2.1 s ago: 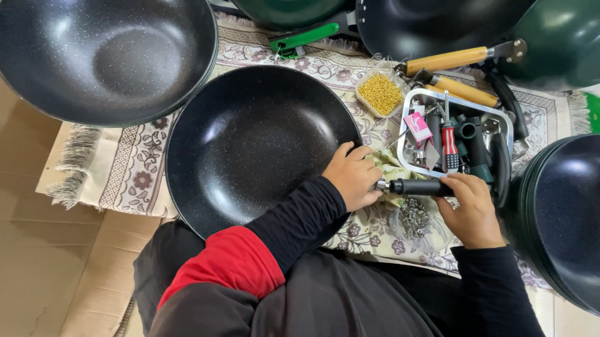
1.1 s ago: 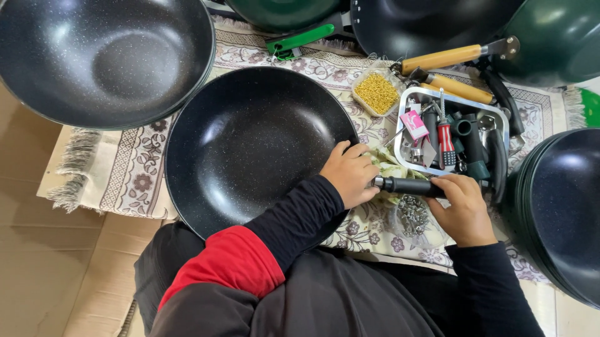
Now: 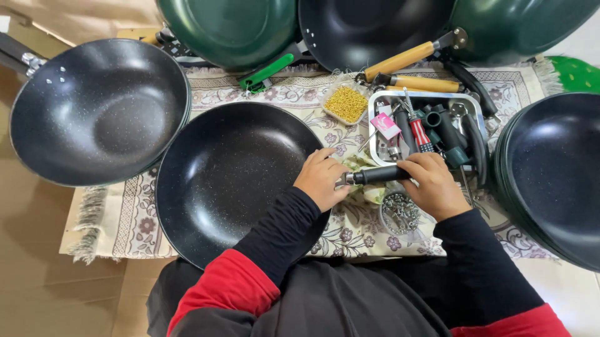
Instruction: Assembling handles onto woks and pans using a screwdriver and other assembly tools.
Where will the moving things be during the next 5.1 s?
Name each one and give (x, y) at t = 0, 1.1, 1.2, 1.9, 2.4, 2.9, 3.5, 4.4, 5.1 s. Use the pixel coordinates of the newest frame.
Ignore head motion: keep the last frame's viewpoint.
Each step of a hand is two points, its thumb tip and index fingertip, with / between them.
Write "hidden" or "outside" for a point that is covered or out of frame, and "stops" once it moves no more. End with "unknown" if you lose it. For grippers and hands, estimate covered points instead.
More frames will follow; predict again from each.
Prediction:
black handle grip: (384, 174) (371, 173) (371, 172) (392, 169) (390, 171) (390, 170) (397, 170) (380, 167) (380, 167)
long eye bolt with dark green end cap: (457, 159) (457, 159) (457, 159) (458, 157) (459, 156) (497, 153) (433, 165) (423, 173) (381, 188)
left hand: (349, 187)/(347, 171) (349, 188)/(347, 167) (355, 188)/(357, 164) (373, 180)/(375, 163) (373, 180)/(374, 164) (373, 179)/(373, 164) (391, 189)/(386, 173) (410, 236)/(410, 243) (393, 213)/(394, 218)
right hand: (402, 177)/(398, 163) (387, 179)/(384, 166) (387, 179)/(383, 164) (448, 158)/(450, 141) (453, 157)/(457, 137) (495, 155)/(512, 133) (430, 165)/(441, 147) (441, 159)/(434, 157) (402, 188)/(391, 176)

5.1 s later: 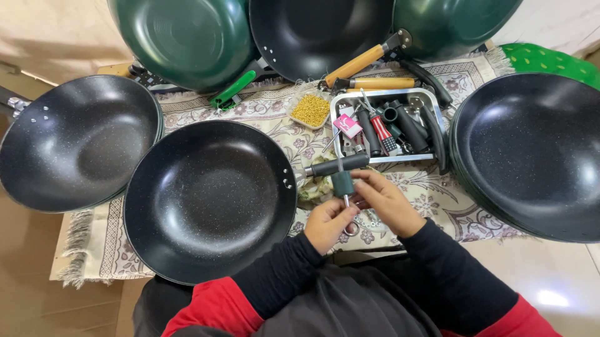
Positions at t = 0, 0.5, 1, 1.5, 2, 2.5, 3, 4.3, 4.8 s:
long eye bolt with dark green end cap: (342, 184) (305, 177) (308, 179) (328, 179) (352, 184) (336, 182) (337, 177) (410, 163) (408, 167)
left hand: (356, 207)/(358, 211) (330, 194)/(333, 190) (339, 193)/(341, 186) (356, 201)/(358, 199) (373, 207)/(377, 205) (358, 202)/(362, 199) (360, 195)/(363, 191) (339, 180)/(333, 158) (339, 179)/(332, 163)
right hand: (358, 181)/(348, 172) (327, 227)/(333, 198) (345, 200)/(342, 194) (413, 188)/(412, 183) (430, 196)/(429, 191) (423, 190)/(420, 188) (364, 214)/(366, 187) (426, 184)/(417, 172) (422, 176)/(418, 175)

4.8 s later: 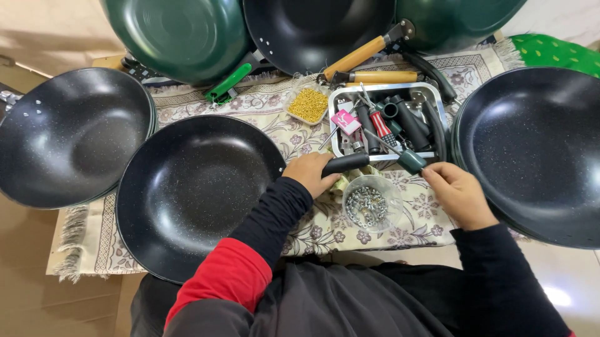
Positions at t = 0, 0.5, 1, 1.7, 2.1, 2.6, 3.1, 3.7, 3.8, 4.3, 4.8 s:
black handle grip: (345, 164) (348, 171) (351, 181) (352, 193) (351, 188) (349, 184) (349, 180) (348, 166) (347, 165) (345, 165) (357, 164)
long eye bolt with dark green end cap: (412, 162) (428, 179) (436, 189) (406, 194) (401, 189) (389, 185) (389, 178) (382, 162) stops
left hand: (339, 174)/(333, 157) (339, 181)/(333, 174) (341, 191)/(337, 179) (342, 202)/(342, 188) (341, 198)/(341, 183) (341, 193)/(340, 177) (341, 189)/(339, 173) (340, 175)/(336, 162) (340, 175)/(336, 161) (339, 174)/(335, 160) (364, 179)/(365, 152)
right hand: (426, 171)/(422, 171) (457, 188)/(457, 191) (467, 196)/(465, 202) (435, 197)/(435, 198) (428, 191)/(428, 192) (405, 189)/(399, 173) (401, 179)/(384, 166) (385, 173)/(378, 150) (384, 169)/(378, 149) (381, 173)/(377, 153) (380, 166)/(378, 149)

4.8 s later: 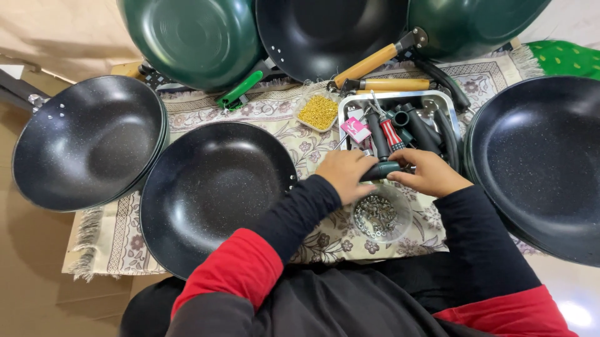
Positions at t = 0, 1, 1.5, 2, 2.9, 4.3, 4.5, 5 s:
left hand: (375, 188)/(376, 161) (386, 177)/(382, 158) (384, 177)/(381, 155) (385, 177)/(381, 157) (382, 173)/(379, 153) stops
right hand: (391, 175)/(389, 157) (415, 169)/(413, 160) (409, 167)/(409, 155) (411, 158)/(410, 153) (408, 167)/(407, 157) (409, 164)/(401, 151) (404, 165)/(400, 156) (403, 166)/(403, 153)

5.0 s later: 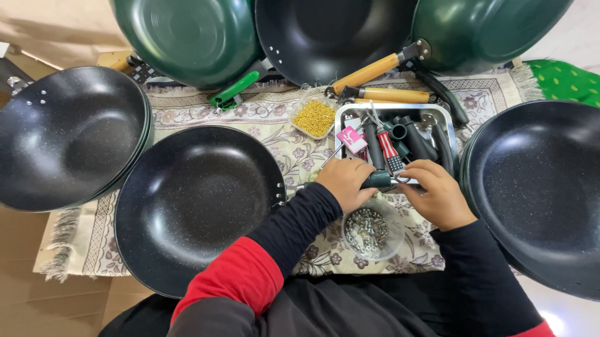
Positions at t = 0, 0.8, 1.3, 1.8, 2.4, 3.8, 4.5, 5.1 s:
black speckled wok: (200, 210) (193, 217) (193, 219) (193, 217) (197, 216) (195, 214) (193, 216) (189, 218)
black handle grip: (366, 181) (360, 180) (360, 180) (358, 180) (333, 186) (342, 184) (341, 179) (351, 177)
long eye bolt with dark green end cap: (381, 180) (375, 177) (375, 179) (372, 179) (374, 179) (377, 178) (371, 172) (372, 172)
left hand: (376, 189)/(373, 169) (371, 188)/(367, 167) (370, 188)/(367, 168) (371, 188)/(366, 167) (279, 155)/(288, 145) (332, 195)/(329, 176) (332, 191)/(330, 173) (348, 179)/(365, 165)
right hand: (399, 184)/(399, 171) (398, 172)/(394, 164) (394, 178)/(391, 170) (380, 189)/(377, 167) (379, 189)/(375, 168) (378, 184)/(378, 166) (378, 167)/(372, 160) (372, 157)/(373, 167)

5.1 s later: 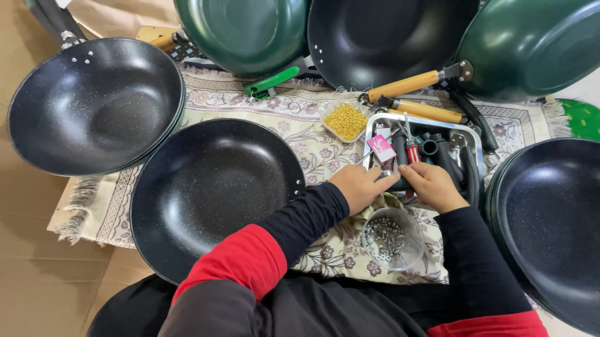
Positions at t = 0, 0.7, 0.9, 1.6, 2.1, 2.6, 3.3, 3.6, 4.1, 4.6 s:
right hand: (403, 167)/(402, 178) (416, 172)/(409, 164) (416, 179)/(412, 161) (419, 184)/(412, 167) (417, 174)/(409, 168) (401, 186)/(400, 169) (405, 186)/(406, 165) (405, 181)/(404, 166) (401, 192)/(409, 168) (414, 182)/(411, 174)

